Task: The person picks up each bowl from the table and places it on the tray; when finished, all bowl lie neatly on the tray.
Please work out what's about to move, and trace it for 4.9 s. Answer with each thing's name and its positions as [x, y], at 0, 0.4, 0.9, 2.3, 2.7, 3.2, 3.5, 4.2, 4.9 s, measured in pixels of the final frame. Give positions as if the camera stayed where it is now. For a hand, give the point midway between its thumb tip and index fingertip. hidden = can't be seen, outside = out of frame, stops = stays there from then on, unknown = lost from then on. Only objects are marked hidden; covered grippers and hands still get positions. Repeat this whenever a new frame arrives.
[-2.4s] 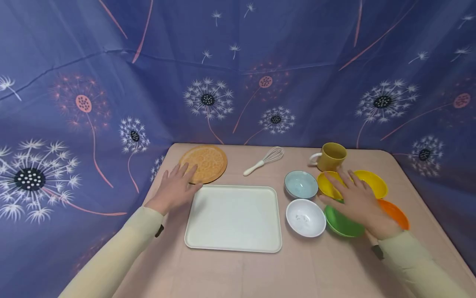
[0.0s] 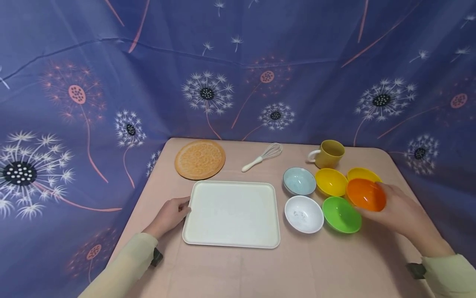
orange bowl: [366, 195] [336, 187] [305, 180] [231, 185] [217, 186] [202, 188] stops
right hand: [366, 199] [339, 191] [308, 181] [236, 186] [222, 189] [207, 189] [203, 187] [215, 181] [323, 172]

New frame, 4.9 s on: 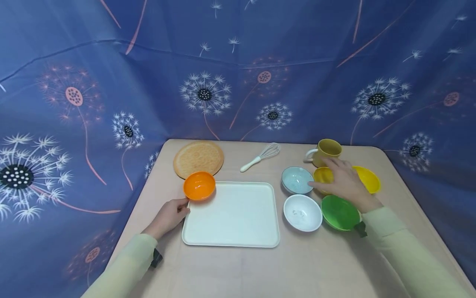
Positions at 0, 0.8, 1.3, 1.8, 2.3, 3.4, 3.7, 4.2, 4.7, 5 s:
yellow bowl: [367, 180] [360, 179] [360, 180] [368, 181] [372, 178] [310, 176] [286, 179] [246, 189] [219, 203] [211, 211]
right hand: [320, 171] [369, 179] [369, 180] [379, 182] [382, 178] [313, 176] [290, 181] [250, 190] [223, 204] [213, 214]

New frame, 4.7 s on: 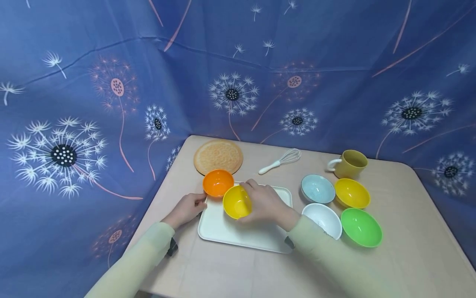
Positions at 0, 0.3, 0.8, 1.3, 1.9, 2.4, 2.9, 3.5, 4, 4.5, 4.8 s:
yellow bowl: [238, 202] [229, 210] [217, 219] [209, 224] stops
green bowl: [361, 228] [361, 228] [361, 228] [361, 228] [361, 228] [361, 228] [361, 228] [364, 225] [362, 225] [365, 217] [356, 209]
right hand: [242, 204] [232, 212] [219, 220] [211, 226] [223, 221] [289, 208] [361, 219] [368, 228] [366, 229] [369, 219] [360, 210]

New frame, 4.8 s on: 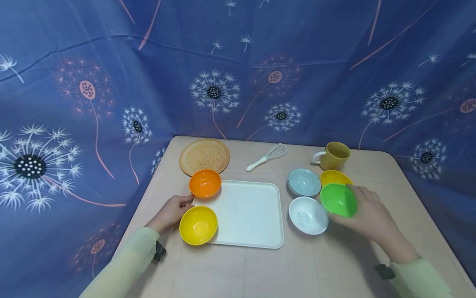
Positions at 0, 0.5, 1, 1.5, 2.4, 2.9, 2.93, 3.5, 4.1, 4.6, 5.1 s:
green bowl: [339, 201] [304, 190] [269, 188] [249, 189] [238, 186] stops
right hand: [343, 202] [309, 191] [274, 188] [253, 189] [241, 186] [242, 185] [242, 185] [291, 181] [342, 187] stops

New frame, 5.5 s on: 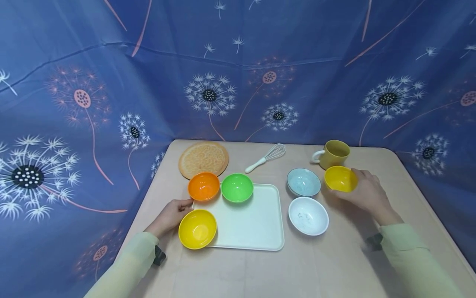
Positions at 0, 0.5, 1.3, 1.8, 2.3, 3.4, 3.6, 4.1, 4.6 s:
yellow bowl: [341, 180] [340, 177] [293, 190] [263, 208] [244, 222] [234, 227] stops
right hand: [348, 182] [346, 180] [298, 190] [266, 208] [246, 224] [267, 218] [295, 213] [311, 216] [310, 215]

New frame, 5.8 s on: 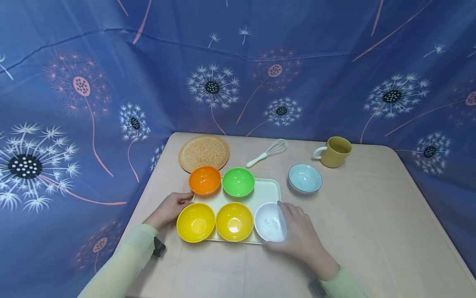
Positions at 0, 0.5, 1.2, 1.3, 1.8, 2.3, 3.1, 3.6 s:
light blue bowl: [305, 179] [305, 179] [304, 179] [304, 178] [303, 178] [299, 177] [269, 181] [267, 182]
right hand: [276, 224] [277, 224] [309, 178] [308, 178] [307, 178] [303, 177] [273, 182] [271, 182]

